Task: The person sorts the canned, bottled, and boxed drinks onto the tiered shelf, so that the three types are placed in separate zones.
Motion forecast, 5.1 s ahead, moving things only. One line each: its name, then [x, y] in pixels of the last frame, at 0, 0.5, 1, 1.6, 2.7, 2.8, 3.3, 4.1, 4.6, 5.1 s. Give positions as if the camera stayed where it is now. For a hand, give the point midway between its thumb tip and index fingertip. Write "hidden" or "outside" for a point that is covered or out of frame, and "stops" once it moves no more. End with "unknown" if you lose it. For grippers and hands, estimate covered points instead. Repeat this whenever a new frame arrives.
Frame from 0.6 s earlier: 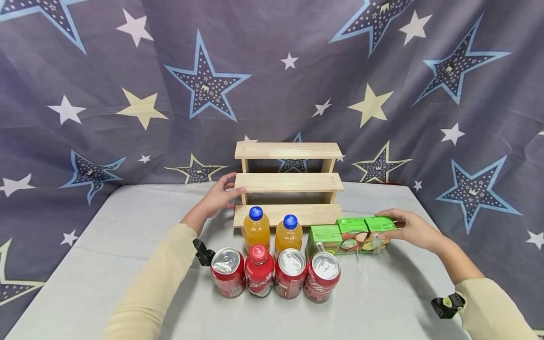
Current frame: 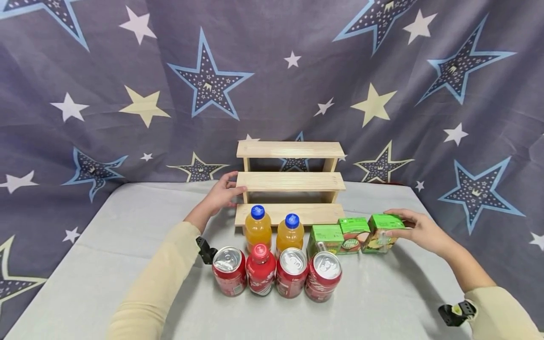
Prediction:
pineapple juice box: [383, 233] [391, 211] [375, 185] [337, 153] [282, 134] [279, 134] [271, 134] [265, 134] stops
right hand: [378, 220] [389, 200] [375, 171] [335, 137] [276, 119] [274, 118] [266, 118] [259, 117] [261, 116] [267, 119]

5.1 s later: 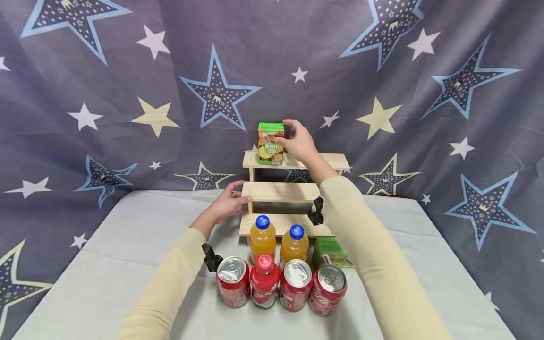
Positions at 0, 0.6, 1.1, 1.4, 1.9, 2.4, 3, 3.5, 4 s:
right hand: [274, 130] [292, 147] [307, 170] [322, 184] [344, 216] [359, 236] stops

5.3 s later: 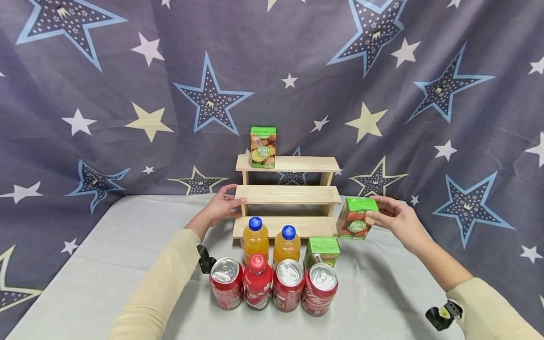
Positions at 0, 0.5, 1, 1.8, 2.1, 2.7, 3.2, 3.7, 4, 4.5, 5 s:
apple juice box: [358, 218] [343, 193] [321, 170] [307, 153] [303, 150] [297, 149] [292, 149] stops
right hand: [361, 204] [346, 178] [325, 155] [311, 137] [307, 134] [299, 133] [293, 134] [291, 133] [292, 139] [291, 139] [299, 145]

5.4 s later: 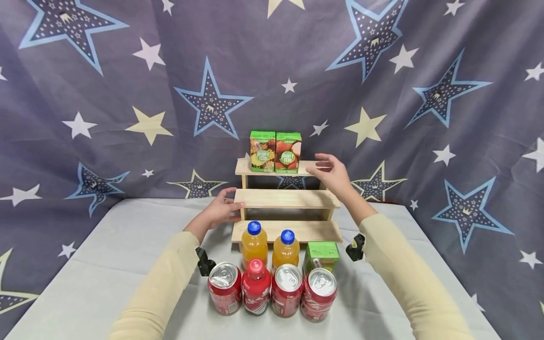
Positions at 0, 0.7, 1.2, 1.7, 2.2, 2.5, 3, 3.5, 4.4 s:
green drink box with yellow flowers: [321, 256] [321, 256] [321, 256] [321, 256] [321, 256] [321, 256] [321, 256] [321, 257] [337, 244]
right hand: [306, 162] [317, 197] [321, 223] [324, 243] [324, 252] [322, 252] [322, 250] [323, 251] [339, 233]

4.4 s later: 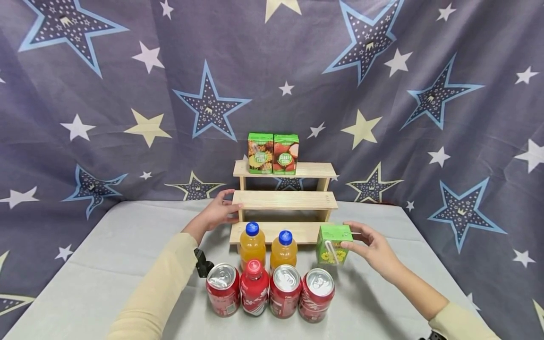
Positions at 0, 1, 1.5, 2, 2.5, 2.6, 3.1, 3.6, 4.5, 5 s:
green drink box with yellow flowers: [334, 244] [338, 204] [337, 190] [336, 181] [332, 169] [331, 167] [326, 159] [321, 156] [315, 155] [313, 155]
right hand: [336, 233] [341, 192] [340, 177] [340, 168] [337, 155] [336, 153] [331, 146] [325, 143] [319, 142] [317, 140]

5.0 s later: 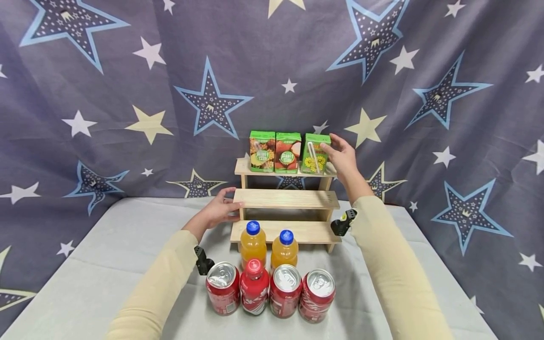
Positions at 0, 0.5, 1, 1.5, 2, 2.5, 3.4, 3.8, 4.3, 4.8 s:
right hand: [320, 139] [318, 138] [317, 138] [318, 144] [324, 155] [320, 176] [312, 217] [312, 241] [311, 269] [313, 276]

